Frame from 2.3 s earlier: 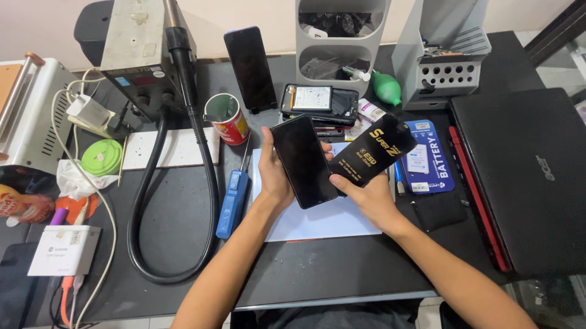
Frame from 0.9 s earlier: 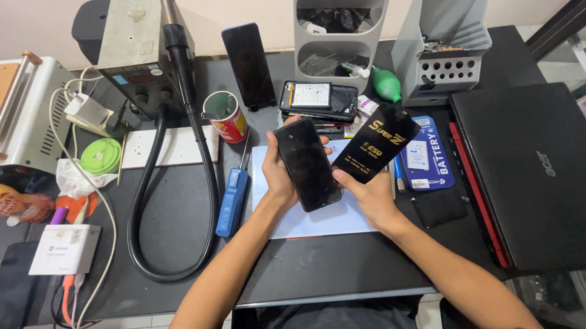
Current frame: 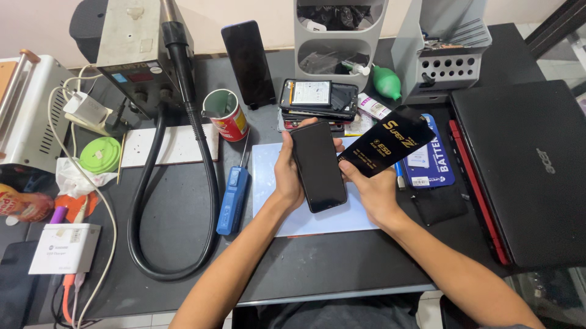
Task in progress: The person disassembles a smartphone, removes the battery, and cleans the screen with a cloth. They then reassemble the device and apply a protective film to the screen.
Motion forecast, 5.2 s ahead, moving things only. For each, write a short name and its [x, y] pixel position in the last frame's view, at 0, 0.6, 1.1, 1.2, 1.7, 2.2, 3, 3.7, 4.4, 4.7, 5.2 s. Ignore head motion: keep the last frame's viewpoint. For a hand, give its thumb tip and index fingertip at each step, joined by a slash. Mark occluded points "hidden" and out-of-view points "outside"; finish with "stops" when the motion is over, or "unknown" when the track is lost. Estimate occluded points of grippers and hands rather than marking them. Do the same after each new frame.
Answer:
black smartphone body: [319, 166] [321, 168] [323, 171] [325, 172] [328, 175] [339, 188] [322, 174] [300, 159] [289, 154] [288, 154] [293, 154]
black phone screen panel: [319, 166] [321, 168] [323, 171] [325, 172] [328, 175] [339, 188] [322, 174] [300, 159] [289, 154] [288, 154] [293, 154]
black Super Z screen protector card: [385, 143] [390, 145] [391, 143] [393, 141] [397, 137] [413, 129] [386, 133] [362, 141] [352, 149] stops
left hand: [281, 132]/[315, 117] [284, 131]/[319, 118] [288, 134]/[322, 123] [289, 135]/[324, 123] [298, 137]/[332, 128] [315, 145]/[349, 146] [292, 133]/[324, 128] [260, 123]/[292, 109] [247, 125]/[276, 107] [243, 128]/[272, 108] [249, 130]/[275, 111]
right hand: [343, 165]/[344, 162] [344, 163]/[346, 163] [346, 160]/[348, 166] [347, 158]/[348, 161] [349, 153]/[350, 158] [364, 144]/[365, 148] [343, 159]/[346, 157] [330, 179]/[334, 177] [325, 185]/[329, 192] [321, 190]/[323, 195] [323, 188]/[318, 188]

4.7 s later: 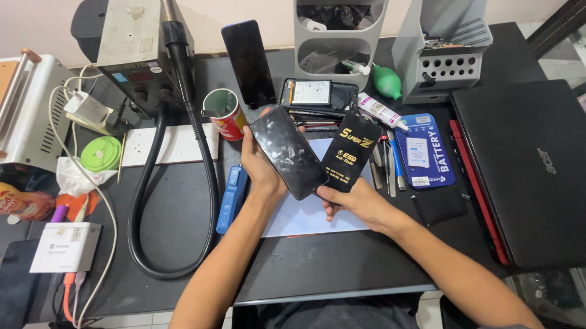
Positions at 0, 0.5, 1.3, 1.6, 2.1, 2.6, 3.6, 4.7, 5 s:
black smartphone body: [288, 154] [293, 153] [341, 148] [344, 157] [352, 166] [343, 158] [328, 157] [325, 163] [314, 159]
black phone screen panel: [288, 154] [293, 153] [341, 148] [344, 157] [352, 166] [343, 158] [328, 157] [325, 163] [314, 159]
black Super Z screen protector card: [350, 152] [349, 150] [391, 101] [379, 109] [380, 110] [422, 106] [404, 132] [389, 135] [370, 142]
left hand: [244, 127]/[272, 107] [249, 130]/[275, 111] [308, 138]/[299, 117] [347, 183]/[340, 133] [354, 185]/[346, 141] [354, 178]/[322, 139] [351, 169]/[312, 146] [319, 154]/[309, 144] [308, 149]/[297, 142]
right hand: [321, 190]/[323, 195] [323, 188]/[318, 188] [393, 135]/[382, 146] [380, 144]/[375, 156] [378, 144]/[369, 149] [383, 136]/[374, 144] [355, 162]/[356, 162] [348, 168]/[349, 162] [340, 175]/[344, 167]

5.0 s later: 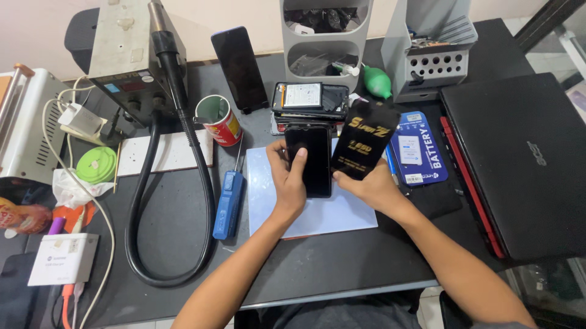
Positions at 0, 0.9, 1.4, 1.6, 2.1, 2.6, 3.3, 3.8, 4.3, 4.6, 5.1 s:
black smartphone body: [309, 161] [306, 157] [315, 154] [321, 146] [330, 148] [324, 153] [318, 148] [316, 147] [326, 153] [328, 153] [366, 127]
black phone screen panel: [309, 161] [306, 157] [315, 154] [321, 146] [335, 147] [330, 151] [343, 144] [348, 143] [345, 148] [341, 143] [390, 120]
black Super Z screen protector card: [363, 142] [412, 132] stops
left hand: [302, 151]/[292, 144] [293, 145]/[284, 142] [305, 148]/[294, 143] [316, 151]/[305, 138] [333, 162]/[308, 119] [331, 172]/[316, 117] [326, 168]/[307, 113] [324, 168]/[305, 111] [339, 171]/[313, 114] [340, 167]/[319, 115] [307, 141]/[308, 136]
right hand: [336, 176]/[339, 168] [417, 151]/[442, 116] [318, 196]/[339, 143] [315, 193]/[345, 137] [333, 191]/[337, 137] [336, 197]/[329, 145] [336, 189]/[339, 140] [340, 184]/[345, 131] [341, 192]/[333, 143] [338, 192]/[330, 147] [372, 157]/[347, 127]

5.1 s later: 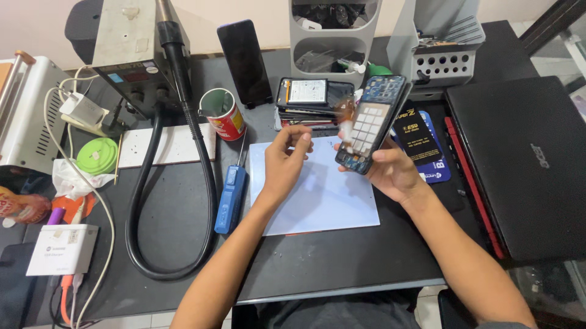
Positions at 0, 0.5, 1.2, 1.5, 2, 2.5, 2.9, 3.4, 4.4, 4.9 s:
black smartphone body: [370, 125] [367, 126] [362, 129] [361, 130] [361, 131] [361, 131] [362, 131] [357, 134] [329, 151] [316, 145]
black phone screen panel: [394, 119] [387, 125] [380, 125] [379, 126] [378, 125] [379, 126] [381, 125] [376, 127] [342, 144] [344, 143]
left hand: [310, 138]/[311, 133] [341, 167]/[343, 156] [335, 174]/[340, 164] [336, 174]/[339, 164] [335, 176]/[340, 163] [335, 165]/[336, 155] [340, 166]/[337, 156] [341, 165]/[333, 152] [340, 172]/[321, 120] [325, 160]/[310, 114]
right hand: [375, 155]/[350, 125] [369, 163]/[348, 129] [361, 165]/[348, 129] [360, 166]/[347, 129] [361, 165]/[344, 132] [364, 166]/[346, 134] [365, 166]/[347, 134] [365, 169]/[343, 140] [338, 190]/[332, 145] [336, 186]/[336, 138]

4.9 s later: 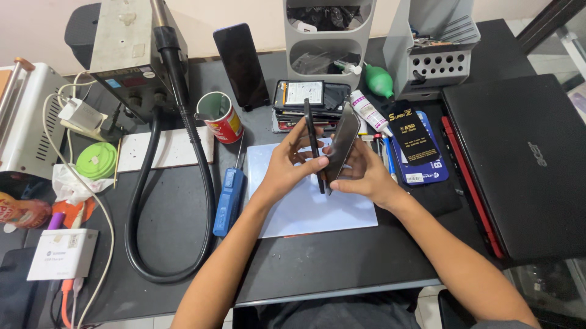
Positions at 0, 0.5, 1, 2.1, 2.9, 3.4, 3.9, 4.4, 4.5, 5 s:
black smartphone body: [314, 146] [309, 147] [283, 132] [333, 178] [335, 177] [331, 173] [324, 170] [327, 179] [327, 179] [339, 157]
black phone screen panel: [342, 144] [345, 144] [369, 122] [341, 66] [304, 92] [312, 94] stops
left hand: [324, 161]/[307, 116] [312, 152]/[322, 135] [274, 126]/[299, 125] [336, 167]/[355, 176] [341, 176]/[355, 178] [324, 144]/[356, 159] [315, 143]/[348, 156] [319, 147]/[352, 167] [317, 145]/[353, 162] [296, 128]/[342, 138]
right hand: [334, 187]/[334, 139] [352, 174]/[333, 142] [376, 148]/[359, 128] [342, 105]/[351, 61] [324, 110]/[312, 83] [345, 107]/[342, 94] [351, 144]/[349, 136] [349, 147]/[345, 133] [350, 148]/[345, 137] [369, 129]/[365, 126]

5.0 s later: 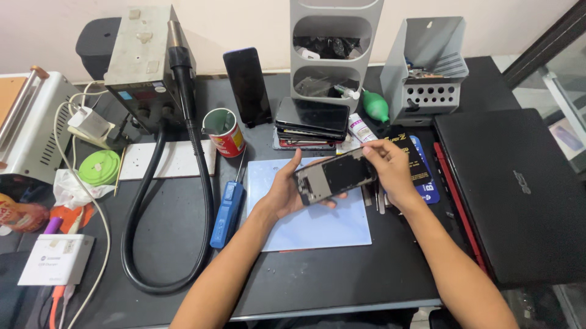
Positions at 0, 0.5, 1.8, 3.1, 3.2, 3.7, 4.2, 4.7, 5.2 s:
black smartphone body: [336, 175] [326, 165] [308, 172] [315, 180] [318, 183] [330, 194] [332, 197] stops
left hand: [296, 146]/[339, 158] [303, 157]/[321, 161] [312, 173]/[309, 154] [317, 179]/[323, 162] [321, 183]/[326, 167] [333, 196]/[330, 174] [336, 199]/[334, 176] [335, 202]/[333, 181] [332, 200]/[330, 182]
right hand: [365, 150]/[362, 147] [362, 154]/[363, 153] [333, 182]/[335, 179] [353, 172]/[361, 168] [348, 173]/[352, 169] [342, 173]/[344, 171] [343, 175]/[346, 177] [340, 180]/[347, 180] [348, 174]/[355, 172]

